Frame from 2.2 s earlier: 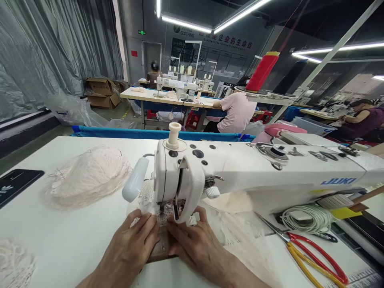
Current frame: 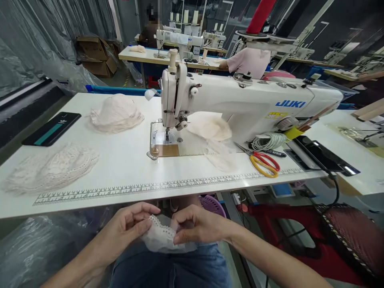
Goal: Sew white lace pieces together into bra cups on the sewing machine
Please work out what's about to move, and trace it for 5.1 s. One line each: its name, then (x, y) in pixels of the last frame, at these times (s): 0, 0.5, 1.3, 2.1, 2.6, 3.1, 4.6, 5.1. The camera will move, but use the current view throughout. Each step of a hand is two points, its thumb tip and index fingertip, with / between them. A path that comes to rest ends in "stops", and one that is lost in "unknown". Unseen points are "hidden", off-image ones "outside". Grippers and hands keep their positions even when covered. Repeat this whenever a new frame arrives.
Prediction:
white lace bra cup piece: (165, 236) (160, 236) (164, 239) (167, 235) (164, 236) (171, 242) (168, 241) (163, 244)
left hand: (157, 217)/(160, 212) (155, 228)/(160, 218) (166, 246)/(167, 228) (161, 225)/(163, 235) (160, 223)/(165, 235) (168, 238)/(165, 248) (167, 236)/(168, 244) (166, 234)/(166, 243)
right hand: (173, 245)/(174, 244) (170, 247)/(171, 245) (170, 243)/(178, 241) (179, 241)/(178, 244) (173, 244)/(177, 245) (176, 246)/(186, 249) (168, 239)/(177, 234) (171, 229)/(174, 230)

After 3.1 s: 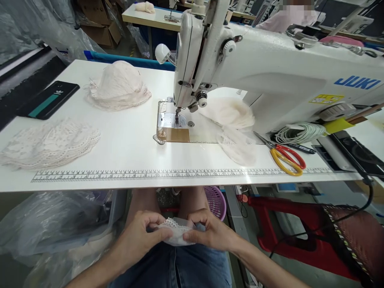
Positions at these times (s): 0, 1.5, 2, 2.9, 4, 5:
white lace bra cup piece: (175, 232) (173, 231) (168, 233) (168, 236) (172, 230) (166, 137)
left hand: (173, 228)/(169, 235) (172, 226)/(172, 233) (171, 224)/(170, 231) (172, 227)/(171, 235) (172, 222)/(171, 237) (180, 121)/(172, 126)
right hand: (182, 238)/(191, 240) (174, 232)/(183, 225) (176, 219)/(180, 220) (179, 217)/(185, 223) (173, 239)/(178, 232) (196, 125)/(190, 127)

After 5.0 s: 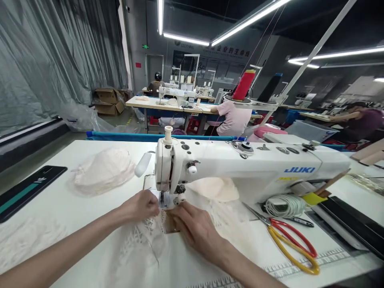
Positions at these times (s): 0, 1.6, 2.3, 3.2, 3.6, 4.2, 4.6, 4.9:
white lace bra cup piece: (144, 236) (153, 206) (154, 196) (151, 195) (155, 208) (157, 198) (154, 201) (155, 201)
left hand: (162, 209)/(153, 216) (155, 199)/(160, 207) (155, 209)/(160, 215) (157, 207)/(161, 211) (164, 225)/(161, 219) (165, 214)/(167, 206) (169, 229)/(165, 226) (164, 225)/(163, 223)
right hand: (178, 215)/(172, 217) (162, 234)/(162, 214) (161, 237)/(163, 215) (162, 233)/(159, 214) (167, 219)/(165, 211) (167, 217)/(166, 211) (165, 229)/(165, 219) (168, 231)/(169, 226)

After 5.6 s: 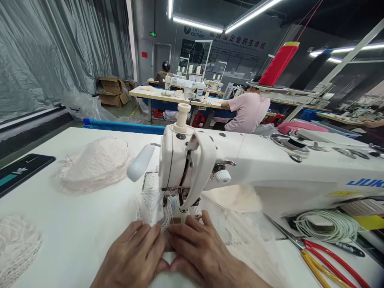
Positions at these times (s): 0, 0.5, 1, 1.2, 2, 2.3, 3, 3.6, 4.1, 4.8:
white lace bra cup piece: (153, 211) (154, 207) (152, 199) (150, 202) (143, 198) (93, 274) hidden hidden hidden hidden
left hand: (166, 247)/(165, 238) (168, 235)/(171, 222) (167, 225)/(170, 211) (166, 234)/(166, 223) (138, 219)/(144, 210) outside unknown
right hand: (168, 266)/(173, 249) (166, 267)/(171, 243) (169, 249)/(167, 225) (171, 251)/(166, 229) (169, 248)/(168, 228) outside/(158, 253) unknown

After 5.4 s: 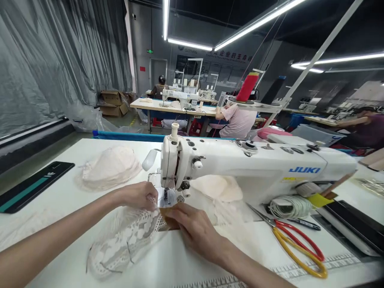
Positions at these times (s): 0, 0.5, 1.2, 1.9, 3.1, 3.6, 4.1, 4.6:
white lace bra cup piece: (129, 236) (136, 214) (135, 211) (140, 197) (142, 192) (140, 189) (169, 218) (205, 255)
white lace bra cup piece: (233, 224) (233, 224) (233, 224) (233, 224) (233, 224) (233, 224) (233, 224) (264, 250)
right hand: (178, 218)/(166, 217) (168, 223)/(162, 221) (175, 224)/(167, 224) (174, 218)/(167, 216) (174, 217)/(167, 215) (175, 216)/(166, 212) (179, 274)/(178, 256) (300, 239)/(292, 245)

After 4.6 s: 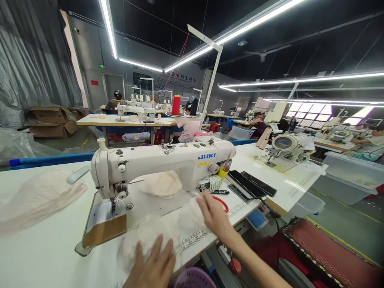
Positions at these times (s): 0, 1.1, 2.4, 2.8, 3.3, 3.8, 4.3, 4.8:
white lace bra cup piece: (150, 242) (169, 220) stops
white lace bra cup piece: (192, 218) outside outside outside outside outside outside outside
left hand: (162, 270)/(177, 256) outside outside outside outside outside outside outside
right hand: (199, 199)/(197, 205) outside outside outside outside outside outside outside

